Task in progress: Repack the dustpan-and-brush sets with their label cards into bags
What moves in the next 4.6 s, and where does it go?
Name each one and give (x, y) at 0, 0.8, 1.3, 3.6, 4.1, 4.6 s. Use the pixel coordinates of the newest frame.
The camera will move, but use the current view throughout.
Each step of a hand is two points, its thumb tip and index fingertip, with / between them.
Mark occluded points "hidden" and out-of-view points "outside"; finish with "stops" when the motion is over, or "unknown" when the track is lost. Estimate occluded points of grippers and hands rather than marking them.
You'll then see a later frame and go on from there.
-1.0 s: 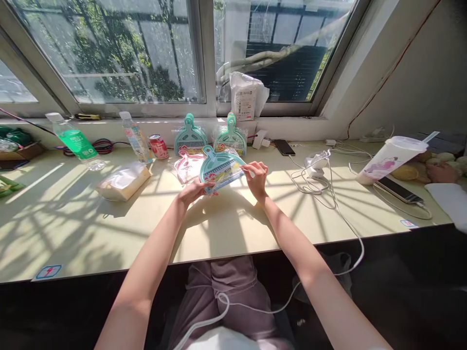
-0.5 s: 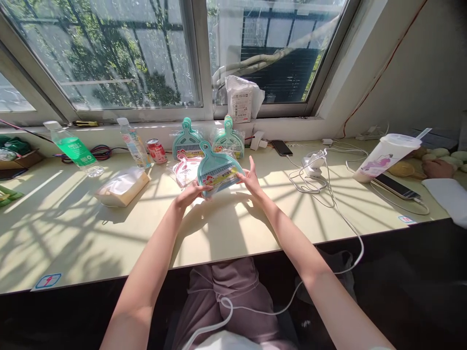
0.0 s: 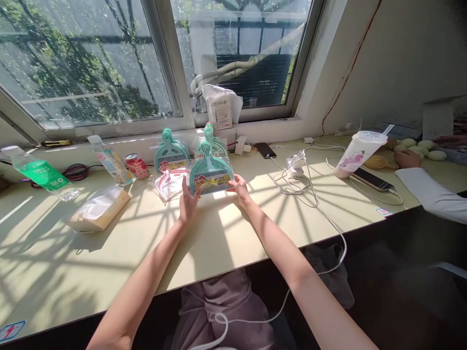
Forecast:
bagged teal dustpan-and-brush set: (210, 174) (212, 153) (210, 152) (209, 156) stops
pink dustpan: (171, 184) (171, 184) (171, 184) (180, 184) (201, 190) (206, 184)
pink hand brush: (171, 185) (171, 185) (171, 185) (183, 184) (202, 189) (207, 184)
colorful label card: hidden (173, 193) (173, 193) (189, 187) (207, 198) (211, 192)
clear plastic bag: (169, 187) (169, 187) (169, 187) (178, 189) (194, 197) (137, 199)
left hand: (202, 188)/(190, 175) (199, 168)/(199, 166) (198, 165)/(196, 160) (175, 193)/(176, 187) (182, 193)/(188, 194) (136, 194)/(116, 194)
right hand: (228, 181)/(229, 176) (228, 162)/(226, 160) (227, 161)/(227, 160) (202, 199)/(198, 202) (204, 187)/(214, 189) (215, 181)/(223, 181)

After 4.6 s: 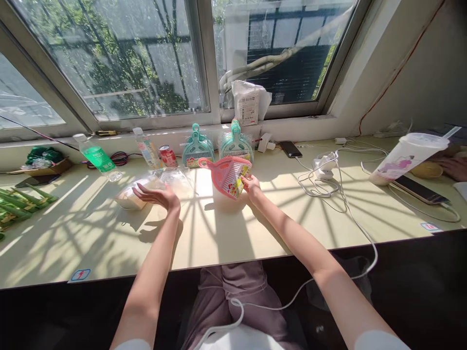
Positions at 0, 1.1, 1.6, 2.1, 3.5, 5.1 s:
pink dustpan: (229, 177) hidden (233, 202) (223, 198) (246, 201) (246, 200)
pink hand brush: (230, 177) hidden (230, 199) (263, 194) (245, 203) (247, 204)
colorful label card: (238, 184) (280, 183) stops
right hand: (240, 174)/(248, 175) (254, 163)/(251, 173) (229, 180)/(235, 186) (260, 179)/(263, 184) (233, 198)/(234, 196) (238, 198)/(236, 200)

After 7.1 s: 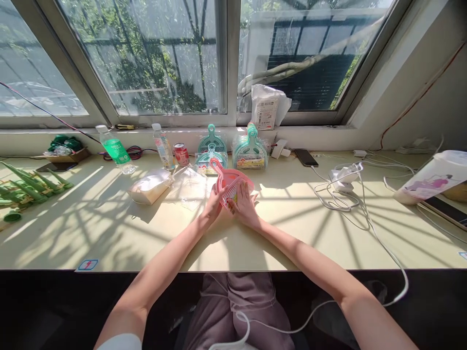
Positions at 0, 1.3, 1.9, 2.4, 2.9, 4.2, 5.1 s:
pink dustpan: (233, 188) (242, 183) (245, 187) (247, 191) (238, 195) (239, 180) (246, 183)
pink hand brush: (232, 189) (242, 184) (245, 188) (247, 191) (240, 195) (240, 181) (246, 184)
colorful label card: (238, 194) (245, 185) (250, 188) (253, 191) (245, 195) (243, 186) (249, 187)
clear plastic bag: (190, 185) (189, 185) (206, 189) (208, 188) (205, 178) (204, 171) (243, 185)
left hand: (231, 185)/(228, 176) (218, 190)/(218, 181) (215, 191)/(210, 183) (215, 191)/(211, 183) (206, 187)/(211, 185) (217, 176)/(199, 166) (238, 191)/(245, 189)
right hand: (230, 193)/(236, 178) (245, 182)/(250, 183) (249, 184)/(254, 183) (253, 184)/(256, 184) (244, 193)/(246, 190) (242, 185)/(247, 185) (248, 184)/(252, 186)

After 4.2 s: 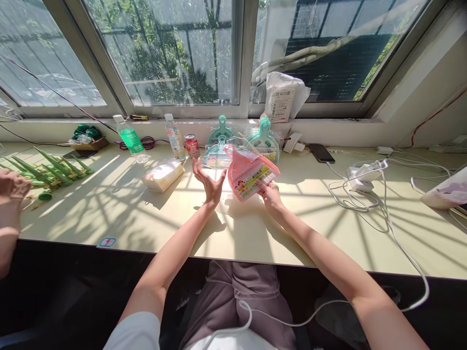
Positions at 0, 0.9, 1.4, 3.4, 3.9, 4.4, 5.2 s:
pink dustpan: (249, 173) (255, 176) (243, 175) (241, 177) (239, 178) (247, 177) (245, 180)
pink hand brush: (250, 174) (255, 177) (244, 176) (242, 178) (239, 178) (246, 178) (245, 180)
colorful label card: (253, 179) (259, 181) (248, 183) (238, 182) (237, 183) (245, 182) (244, 183)
clear plastic bag: (215, 162) (253, 178) (245, 178) (241, 179) (240, 180) (247, 180) (245, 181)
left hand: (227, 168)/(210, 157) (248, 184)/(255, 183) (221, 165)/(249, 174) unknown
right hand: (252, 178)/(257, 178) (258, 178)/(262, 180) (248, 180)/(252, 180) (251, 186)/(249, 190) (254, 185)/(252, 189) (257, 180)/(256, 180) (255, 179)/(261, 183)

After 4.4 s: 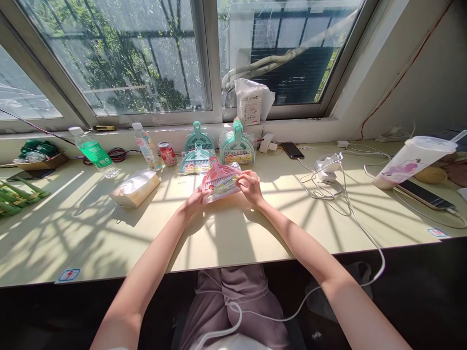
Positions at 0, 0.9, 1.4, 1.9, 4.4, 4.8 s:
pink dustpan: (221, 182) (222, 185) (224, 180) (237, 158) (239, 148) (239, 148)
pink hand brush: (221, 183) (222, 185) (224, 180) (237, 159) (239, 149) (239, 149)
colorful label card: (223, 187) (223, 187) (225, 185) (236, 167) (237, 157) (237, 157)
clear plastic bag: (222, 185) (222, 185) (224, 182) (237, 161) (239, 150) (239, 150)
teal dustpan: (198, 160) (198, 160) (198, 160) (198, 160) (188, 174) (224, 164)
teal hand brush: (198, 162) (198, 162) (198, 162) (198, 162) (189, 176) (225, 165)
colorful label card: (196, 168) (196, 168) (196, 168) (196, 168) (191, 183) (233, 169)
clear plastic bag: (197, 163) (197, 163) (197, 163) (197, 163) (188, 178) (227, 166)
right hand: (236, 183)/(234, 183) (234, 182)/(240, 185) (235, 184)/(237, 173) (247, 167)/(248, 162) (225, 192)/(217, 190) (227, 179)/(224, 186)

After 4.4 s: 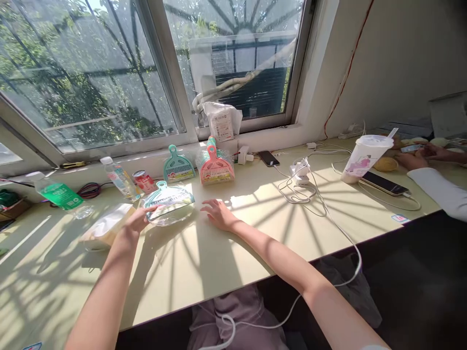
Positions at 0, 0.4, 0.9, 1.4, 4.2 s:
teal dustpan: (169, 202) (202, 186) (207, 194) (207, 197) (197, 217)
teal hand brush: (169, 204) (204, 187) (209, 195) (209, 198) hidden
colorful label card: (171, 212) (213, 190) (215, 198) (216, 199) (280, 194)
clear plastic bag: (169, 206) (206, 188) (209, 196) (208, 200) (148, 221)
left hand: (160, 200)/(160, 202) (201, 194)/(203, 193) (206, 205)/(207, 199) (186, 194)/(199, 200) (183, 205)/(184, 214)
right hand: (209, 214)/(200, 214) (207, 202)/(205, 209) (213, 196)/(218, 198) (213, 200)/(221, 198) unknown

